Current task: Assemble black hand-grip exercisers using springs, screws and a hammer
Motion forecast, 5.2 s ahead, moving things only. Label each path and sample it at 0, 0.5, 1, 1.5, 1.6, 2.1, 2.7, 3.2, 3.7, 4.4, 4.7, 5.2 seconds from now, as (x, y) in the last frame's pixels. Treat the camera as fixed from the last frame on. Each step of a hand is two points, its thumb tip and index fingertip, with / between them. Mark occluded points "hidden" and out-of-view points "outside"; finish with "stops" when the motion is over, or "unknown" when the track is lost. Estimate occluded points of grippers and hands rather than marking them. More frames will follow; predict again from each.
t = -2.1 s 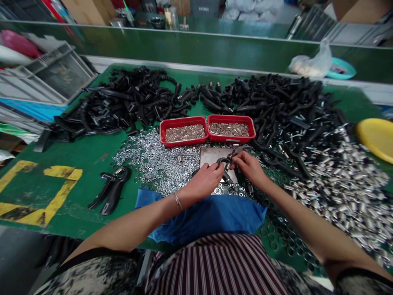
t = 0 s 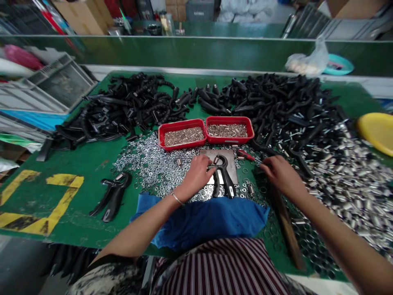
red-handled screwdriver: (246, 156) (253, 144) (235, 150) (236, 150) (235, 150) (222, 152) (220, 152) (244, 154) hidden hidden hidden hidden
left hand: (216, 168)/(213, 161) (220, 171)/(216, 161) (219, 172)/(214, 162) (220, 172)/(214, 162) (220, 172)/(214, 162) (219, 172)/(215, 163) (218, 170)/(213, 162) (190, 139)/(190, 138) (178, 134)/(179, 133) (178, 131)/(180, 132) (210, 157)/(210, 158) (220, 164)/(218, 164)
right hand: (261, 166)/(263, 166) (246, 149)/(249, 147) (228, 151)/(232, 152) (229, 151)/(233, 153) (229, 152)/(232, 153) (217, 159)/(220, 157) (218, 155)/(220, 153) (239, 146)/(240, 144) (189, 135)/(189, 135) (188, 133)/(188, 132) (188, 128)/(187, 130) (238, 161)/(238, 161)

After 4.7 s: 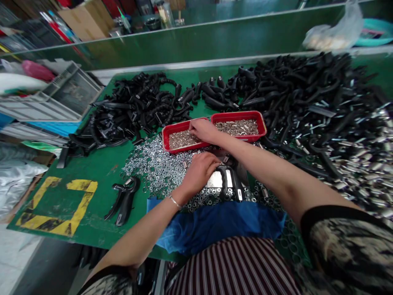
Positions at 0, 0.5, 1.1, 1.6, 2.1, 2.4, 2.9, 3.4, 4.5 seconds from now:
wooden-handled hammer: (301, 229) (301, 229) (301, 229) (301, 229) (301, 229) (303, 219) (284, 194) (259, 174) (269, 176)
left hand: (216, 161)/(217, 162) (228, 167)/(226, 167) (219, 163)/(218, 159) (194, 132)/(195, 134) (191, 136)/(193, 136) (189, 135)/(190, 135) (189, 135)/(189, 135) (189, 132)/(190, 133) (226, 159)/(225, 160)
right hand: (193, 130)/(192, 131) (248, 165)/(248, 164) (231, 167)/(233, 168) (226, 169)/(227, 170) (235, 172)/(232, 170) (292, 201)/(305, 205) (288, 201)/(286, 184) (255, 185)/(249, 166) (268, 180)/(264, 168)

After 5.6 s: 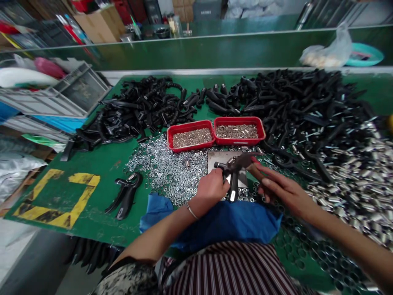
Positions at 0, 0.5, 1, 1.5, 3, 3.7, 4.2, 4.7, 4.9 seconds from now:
black hand-grip exerciser: (230, 180) (123, 193) stops
wooden-handled hammer: (259, 175) (289, 207) stops
metal spring: hidden hidden (243, 150) (259, 157) (242, 159) (240, 171) (244, 167) (248, 162) (250, 159)
black grip handle with slotted head: hidden hidden hidden hidden (189, 111) (180, 86) (200, 117) (228, 159) (231, 165)
left hand: (226, 181)/(221, 177) (114, 192)/(114, 188) (162, 176)/(161, 177) (160, 167)/(161, 167) (193, 112)/(196, 114) (189, 92)/(183, 88) unknown
right hand: (266, 183)/(257, 168) (266, 160)/(260, 156) (245, 151)/(247, 151) (259, 159)/(263, 155) (241, 163)/(238, 160) (238, 173)/(239, 170) unknown

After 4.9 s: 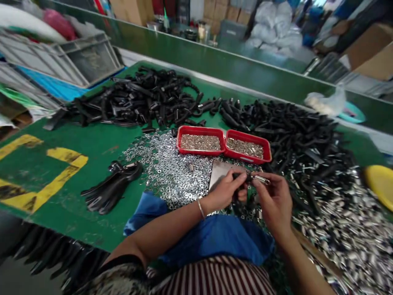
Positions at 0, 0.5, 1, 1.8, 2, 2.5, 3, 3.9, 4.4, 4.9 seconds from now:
metal spring: (262, 179) (268, 186) (267, 195) (234, 164) (226, 162) (228, 164) (235, 174) (238, 157) (239, 160) hidden
black grip handle with slotted head: (242, 181) (243, 201) (247, 213) (231, 185) (228, 184) (233, 177) (235, 182) (242, 180) (240, 182) hidden
left hand: (246, 174)/(244, 176) (260, 193)/(251, 190) (275, 221)/(267, 206) (243, 169)/(242, 172) (237, 164)/(236, 169) (239, 166)/(237, 168) (246, 175)/(245, 177) (253, 161)/(252, 166) (262, 166)/(254, 169) unknown
right hand: (256, 180)/(260, 175) (263, 189)/(262, 187) (265, 198)/(261, 196) (241, 164)/(240, 168) (244, 166)/(243, 167) (245, 174)/(241, 176) (248, 183)/(242, 190) (300, 169)/(297, 165) (292, 170)/(297, 167) (272, 184)/(275, 179)

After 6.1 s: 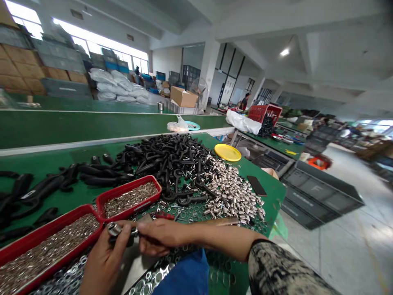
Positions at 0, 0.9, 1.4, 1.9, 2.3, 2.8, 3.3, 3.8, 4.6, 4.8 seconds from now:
wooden-handled hammer: (218, 223) (218, 223) (218, 223) (218, 223) (213, 225) (197, 223) (207, 228) (182, 217) (181, 211) (188, 213)
metal spring: (114, 232) (128, 222) (123, 242) (118, 265) (133, 250) (146, 238) (146, 238) (145, 238) (153, 240) (161, 244)
black grip handle with slotted head: (128, 242) (136, 230) (133, 255) (129, 281) (143, 256) (129, 263) (129, 263) (137, 257) (142, 262) (147, 266)
adjusting screw with black knob: (138, 233) (145, 226) hidden hidden hidden hidden hidden hidden hidden hidden
right hand: (138, 224)/(147, 243) (136, 237)/(144, 236) (131, 264)/(150, 259) (140, 271)/outside (179, 240)/(175, 242) (193, 227)/(191, 223) (185, 225)/(191, 227) (178, 231)/(180, 230) (160, 233)/(152, 224) (156, 248)/(157, 247)

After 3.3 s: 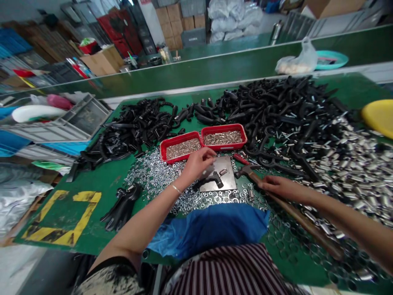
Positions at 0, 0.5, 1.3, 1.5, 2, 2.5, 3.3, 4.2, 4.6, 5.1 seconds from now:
wooden-handled hammer: (279, 201) (255, 176) (255, 171) (262, 176) stops
metal spring: (223, 172) (222, 171) (228, 176) (233, 183) (233, 179) (244, 173) (244, 177) (228, 173) (227, 177) (229, 174)
black grip handle with slotted head: (211, 179) (216, 179) (219, 184) (221, 188) (219, 181) (226, 178) (236, 203) (228, 202) (224, 202) (223, 203)
black grip handle with curved head: hidden hidden hidden (176, 110) (185, 109) (176, 115) (209, 165) (212, 186) (212, 180) (211, 180)
left hand: (215, 158)/(216, 155) (215, 170)/(213, 172) (228, 192)/(215, 168) (229, 200)/(219, 171) (183, 118)/(182, 111) (173, 122)/(172, 120) (209, 174)/(208, 166) (221, 175)/(223, 188) (218, 183)/(217, 183) (224, 186)/(220, 182)
right hand: (258, 183)/(263, 189) (252, 183)/(253, 184) (235, 174)/(231, 165) (229, 182)/(230, 182) (233, 177)/(227, 173) (238, 171)/(238, 169) (242, 180)/(234, 188) (223, 178)/(229, 184) (224, 181)/(228, 188) (218, 179)/(219, 188)

